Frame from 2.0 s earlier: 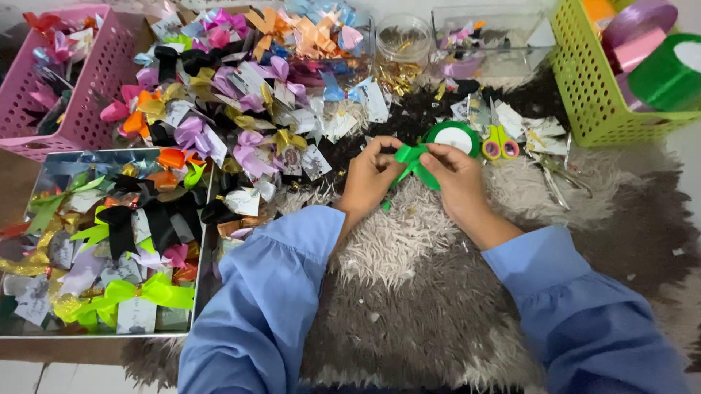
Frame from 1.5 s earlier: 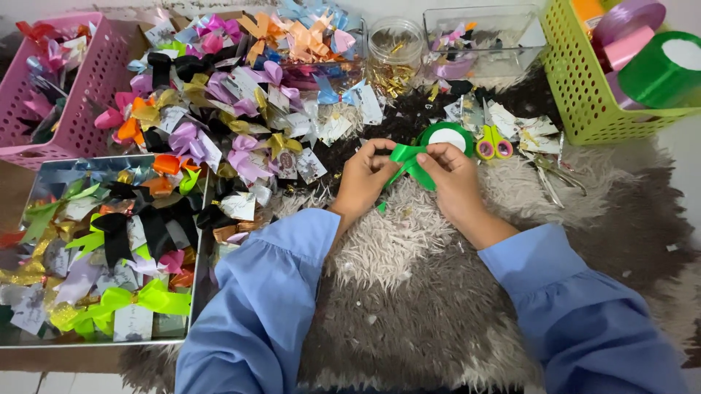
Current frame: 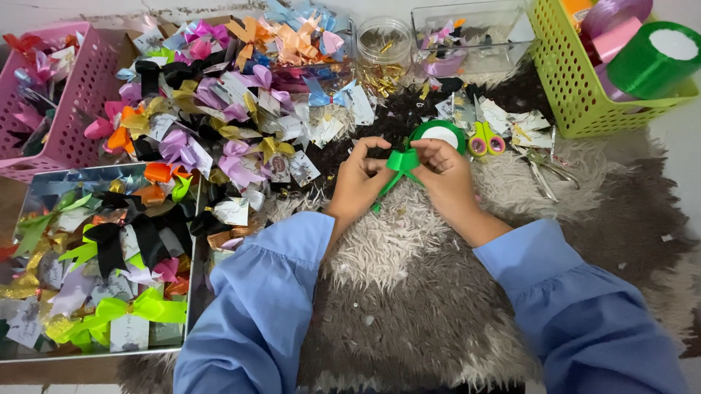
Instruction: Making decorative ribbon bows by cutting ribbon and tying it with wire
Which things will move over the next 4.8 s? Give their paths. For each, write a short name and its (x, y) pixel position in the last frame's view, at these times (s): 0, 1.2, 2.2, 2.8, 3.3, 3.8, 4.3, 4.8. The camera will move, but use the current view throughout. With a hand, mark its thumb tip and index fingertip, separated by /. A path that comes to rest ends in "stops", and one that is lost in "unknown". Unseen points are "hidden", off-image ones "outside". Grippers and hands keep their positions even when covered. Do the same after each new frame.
left hand: (397, 163)/(389, 151) (398, 164)/(387, 146) (395, 165)/(385, 153) (397, 164)/(388, 152) (395, 161)/(390, 139) (400, 166)/(409, 152) (394, 160)/(394, 148) (393, 157)/(394, 145)
right hand: (406, 162)/(414, 142) (409, 163)/(417, 141) (408, 161)/(422, 142) (417, 161)/(425, 155) (414, 158)/(410, 152) (417, 163)/(415, 158) (418, 157)/(414, 146) (408, 161)/(411, 154)

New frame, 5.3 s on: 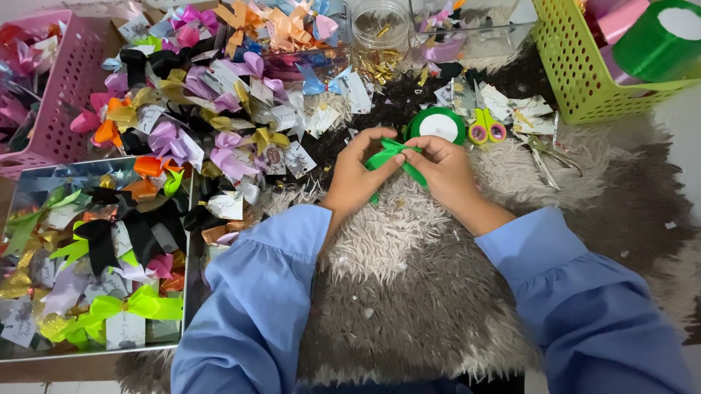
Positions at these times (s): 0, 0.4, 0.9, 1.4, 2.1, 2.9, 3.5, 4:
cut piece of green satin ribbon: (394, 154) (399, 152) (391, 149) (390, 140) (389, 139) (390, 138) (399, 132) (398, 152)
left hand: (402, 156)/(395, 133) (392, 150)/(389, 139) (409, 168)/(403, 149) (395, 151)/(389, 140) (393, 148)/(386, 137) (396, 149)/(384, 130) (407, 176)/(391, 117) (406, 170)/(399, 123)
right hand: (404, 151)/(406, 145) (404, 151)/(409, 138) (412, 148)/(412, 148) (414, 153)/(405, 145) (403, 158)/(413, 136) (398, 163)/(406, 135) (412, 155)/(421, 145) (410, 158)/(421, 140)

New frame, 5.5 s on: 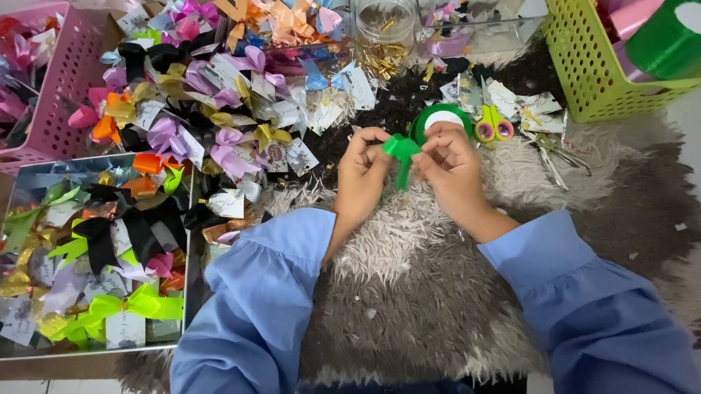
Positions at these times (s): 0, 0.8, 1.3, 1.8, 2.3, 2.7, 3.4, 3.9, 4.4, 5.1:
left hand: (387, 147)/(386, 139) (396, 146)/(390, 122) (398, 156)/(394, 141) (402, 159)/(398, 140) (402, 158)/(394, 135) (393, 152)/(388, 133) (395, 152)/(395, 126) (396, 155)/(395, 137) (398, 157)/(398, 139) (402, 157)/(394, 135)
right hand: (419, 152)/(429, 149) (409, 157)/(413, 150) (405, 158)/(414, 140) (416, 150)/(419, 137) (415, 152)/(423, 134) (420, 150)/(425, 125) (424, 149)/(425, 115) (421, 151)/(424, 134) (412, 151)/(413, 139) (410, 156)/(417, 136)

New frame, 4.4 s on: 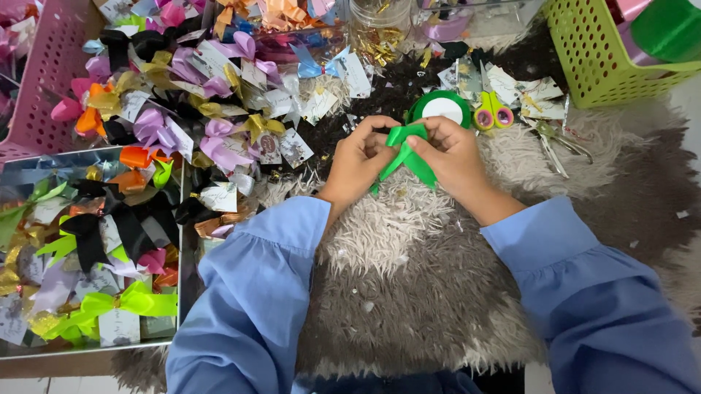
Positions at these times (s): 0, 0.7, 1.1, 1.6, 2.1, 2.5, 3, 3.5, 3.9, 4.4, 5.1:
cut piece of green satin ribbon: (405, 144) (401, 138) (401, 137) (394, 133) (388, 135) (396, 137) (404, 132) (409, 133) (401, 134) (402, 134) (398, 138)
left hand: (395, 146)/(395, 127) (399, 146)/(391, 124) (405, 149)/(394, 125) (398, 141)/(387, 119) (398, 143)/(387, 125) (402, 147)/(392, 125) (398, 144)/(381, 109) (392, 137)/(407, 120) (393, 138)/(390, 122) stops
right hand: (409, 140)/(411, 127) (407, 145)/(415, 125) (407, 146)/(416, 120) (410, 142)/(414, 117) (405, 146)/(410, 119) (408, 141)/(418, 118) (412, 137)/(421, 119) (415, 139)/(422, 117) (414, 139)/(427, 103) (416, 141)/(422, 108) (412, 135)/(405, 125)

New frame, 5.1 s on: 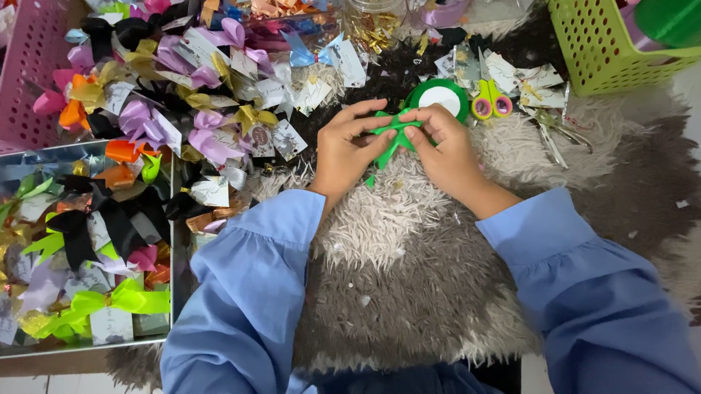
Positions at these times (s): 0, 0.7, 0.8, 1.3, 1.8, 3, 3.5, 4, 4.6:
left hand: (391, 132)/(389, 115) (393, 130)/(395, 125) (393, 129)/(396, 125) (390, 127)/(394, 124) (400, 139)/(394, 122) (403, 144)/(393, 111) (397, 135)/(392, 113) (394, 134)/(391, 108) (403, 140)/(400, 115)
right hand: (410, 125)/(402, 115) (412, 123)/(406, 122) (412, 122)/(406, 122) (406, 130)/(405, 124) (409, 131)/(407, 130) (403, 131)/(404, 127) (403, 136)/(404, 126) (405, 135)/(410, 114) (413, 130)/(414, 120)

